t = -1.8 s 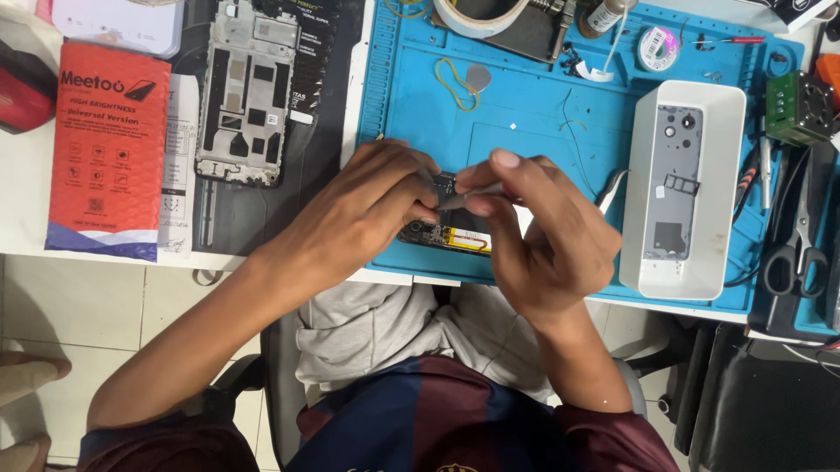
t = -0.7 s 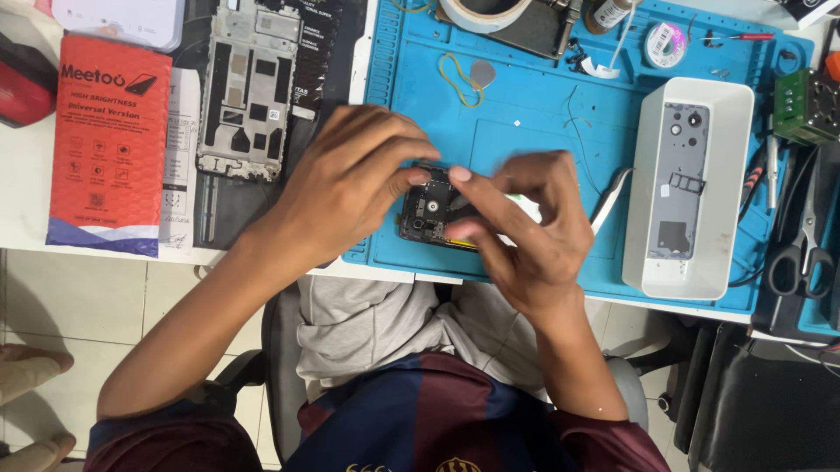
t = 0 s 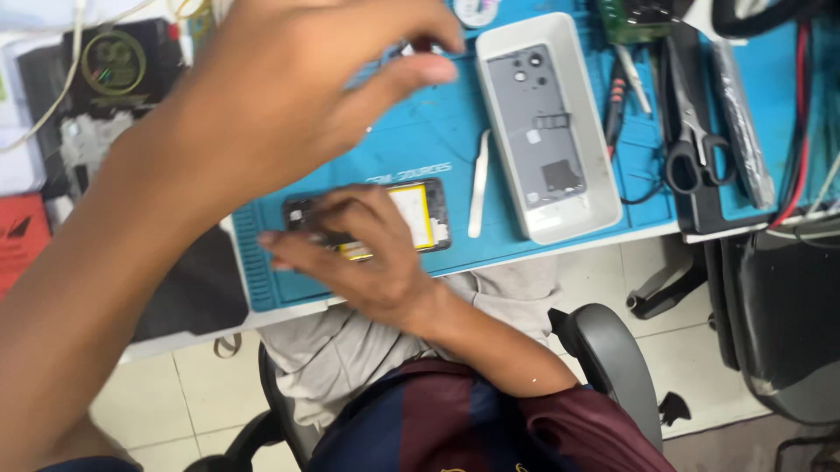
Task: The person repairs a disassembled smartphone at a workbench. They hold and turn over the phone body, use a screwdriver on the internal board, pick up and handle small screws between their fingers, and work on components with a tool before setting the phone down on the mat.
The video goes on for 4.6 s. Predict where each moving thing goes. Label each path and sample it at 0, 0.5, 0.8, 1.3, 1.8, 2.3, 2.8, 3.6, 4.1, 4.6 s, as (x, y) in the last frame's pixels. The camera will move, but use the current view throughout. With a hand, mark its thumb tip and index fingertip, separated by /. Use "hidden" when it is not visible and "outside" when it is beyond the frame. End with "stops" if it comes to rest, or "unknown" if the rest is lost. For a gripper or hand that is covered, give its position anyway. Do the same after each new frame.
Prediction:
red-capped precision screwdriver: (291, 237) (278, 263) (278, 266) (303, 294) (356, 327) (539, 231) (367, 217) (305, 201) (294, 203) (294, 211)
left hand: (430, 87)/(430, 58) (543, 196)/(539, 189) (543, 204)/(536, 198) (542, 202)/(532, 197) (551, 202)/(552, 200) (419, 196)/(421, 174) (298, 238)/(261, 219) (312, 227)/(296, 204) stops
right hand: (284, 248)/(265, 239) (279, 276)/(256, 270) (273, 273)/(251, 272) (288, 294)/(267, 304) (347, 345)/(341, 358) (543, 242)/(614, 217) (388, 217)/(425, 177) (308, 199)/(276, 165) (297, 204)/(266, 175) (308, 217)/(279, 183)

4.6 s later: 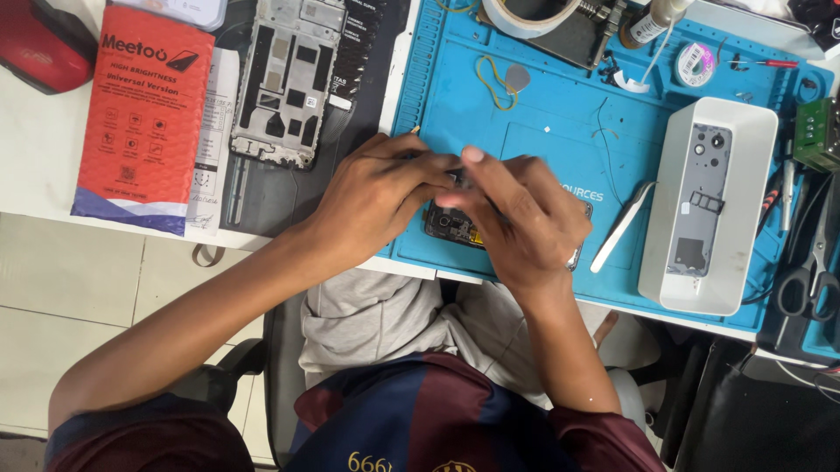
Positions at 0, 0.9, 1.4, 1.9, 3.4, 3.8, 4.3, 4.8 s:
red-capped precision screwdriver: (461, 176) hidden hidden (390, 234) (553, 180) (561, 182) (548, 185) (560, 197)
left hand: (440, 189)/(450, 167) (710, 223)/(719, 222) (645, 264)/(642, 263) (655, 274)/(656, 267) (443, 174)/(442, 170) (452, 175)/(452, 170) (455, 183)/(454, 179) (456, 184)/(458, 185)
right hand: (459, 186)/(475, 145) (409, 205)/(426, 170) (345, 222)/(369, 194) (376, 244)/(382, 237) (585, 184)/(653, 163) (596, 179)/(665, 161) (560, 181)/(629, 169) (570, 210)/(647, 190)

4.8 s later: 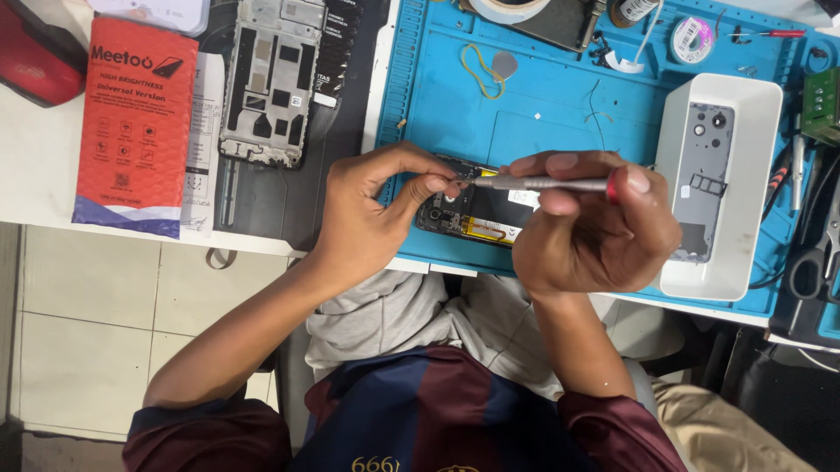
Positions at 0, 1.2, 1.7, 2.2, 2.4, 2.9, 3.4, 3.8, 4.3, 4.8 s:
red-capped precision screwdriver: (545, 184) (432, 185) (433, 187) (482, 188) (507, 189) outside outside hidden hidden hidden
left hand: (445, 176)/(447, 177) (430, 239)/(417, 97) (426, 240)/(408, 91) (406, 237)/(409, 86) (409, 231)/(421, 84) (414, 224)/(423, 87) (443, 232)/(472, 109) (451, 243)/(488, 113) (454, 237)/(497, 114) (448, 230)/(492, 111)
right hand: (556, 197)/(632, 173) (428, 197)/(436, 150) (436, 195)/(443, 164) (398, 194)/(400, 160) (504, 198)/(536, 156) outside outside unknown

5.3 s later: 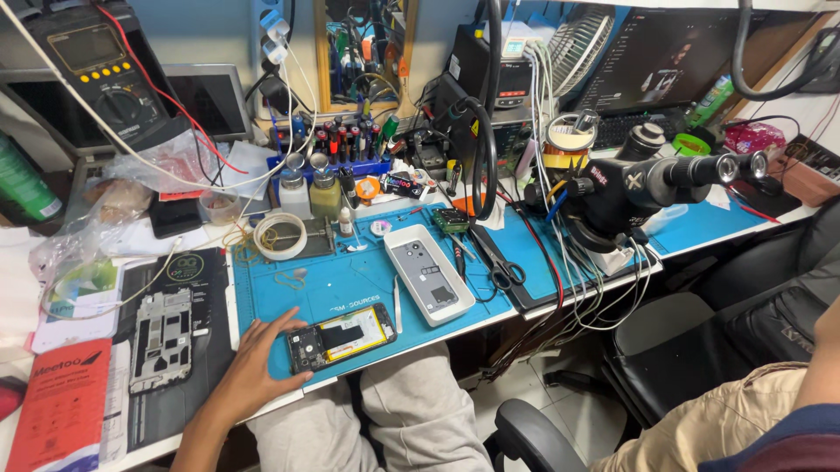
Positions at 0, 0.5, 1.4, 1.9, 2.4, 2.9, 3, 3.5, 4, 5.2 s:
red-capped precision screwdriver: hidden hidden (532, 262) (488, 337) (494, 311) (440, 308) (433, 312) (421, 340) (426, 346) (433, 331)
left hand: (314, 376)/(302, 297) (318, 374)/(306, 297) (376, 313)/(388, 284) (424, 272)/(422, 274) (432, 265)/(427, 261) (395, 303)/(390, 297) (387, 307)/(382, 301) (376, 315)/(369, 309) (386, 330)/(375, 315) (386, 330)/(374, 319)
right hand: (731, 32)/(730, 18) (685, 60)/(688, 30) (525, 262)/(524, 239) (465, 337)/(461, 311) (468, 322)/(465, 295) (407, 314)/(409, 294) (402, 319)/(403, 299) (399, 330)/(397, 313) (404, 338)/(398, 322) (407, 334)/(401, 323)

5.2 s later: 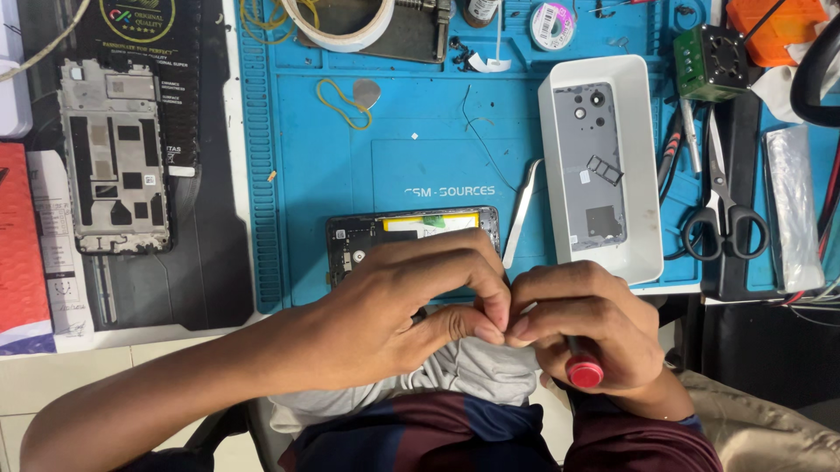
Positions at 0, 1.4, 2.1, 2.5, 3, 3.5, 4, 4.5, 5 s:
red-capped precision screwdriver: (579, 354) (560, 356) (550, 361) (565, 357) (551, 369) (560, 376) (600, 381) (603, 361) (594, 371)
left hand: (500, 339)/(488, 313) (518, 364)/(508, 340) (519, 362)/(511, 341) (520, 363)/(514, 342) (516, 378)/(498, 349) (531, 389)/(518, 362) (530, 378)/(529, 359) (507, 356)/(509, 339) (502, 352)/(506, 328)
right hand: (523, 307)/(526, 312) (503, 338)/(540, 337) (516, 334)/(542, 340) (507, 359)/(545, 352) (489, 365)/(530, 365) (504, 378)/(546, 374) (527, 375)/(541, 352) (520, 340)/(531, 323) (521, 333)/(540, 321)

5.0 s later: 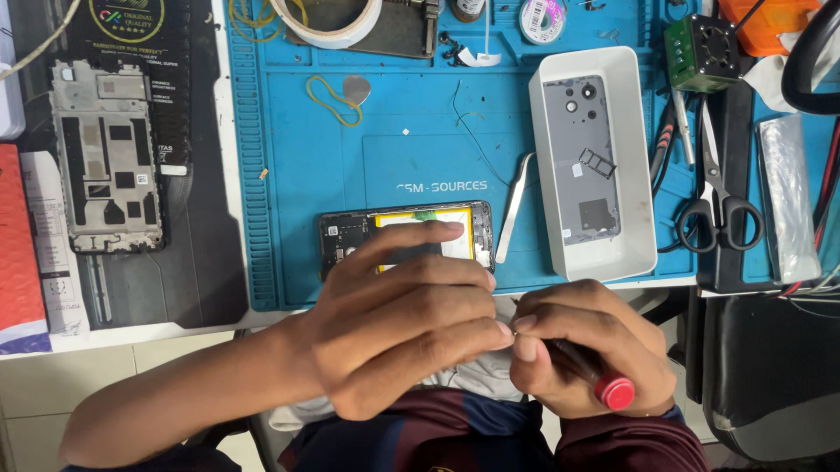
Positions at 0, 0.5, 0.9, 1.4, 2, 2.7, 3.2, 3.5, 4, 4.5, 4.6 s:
red-capped precision screwdriver: (585, 363) (568, 373) (575, 352) (580, 366) (553, 367) (567, 356) (570, 355) (586, 336) (573, 341) (591, 327) (594, 341)
tiny screw: (514, 333) (510, 331) (506, 329) (509, 325) (499, 305) (493, 299) (497, 307) (496, 313) (499, 302) (499, 317) (497, 315)
left hand: (491, 344)/(494, 320) (507, 355)/(496, 332) (499, 336)/(486, 321) (498, 334)/(489, 319) (502, 323)/(478, 302) (485, 316)/(472, 297) (499, 319)/(474, 302) (509, 335)/(471, 300) (483, 313)/(472, 301) (500, 329)/(476, 305) (496, 330)/(471, 303)
right hand: (513, 326)/(531, 314) (506, 333)/(534, 332) (508, 326)/(521, 309) (510, 330)/(526, 314) (516, 306)/(524, 293) (504, 301)/(514, 286) (506, 304)/(516, 288) (508, 310)/(511, 292) (505, 303)/(511, 289) (512, 313)/(509, 301) (510, 315)/(513, 296)

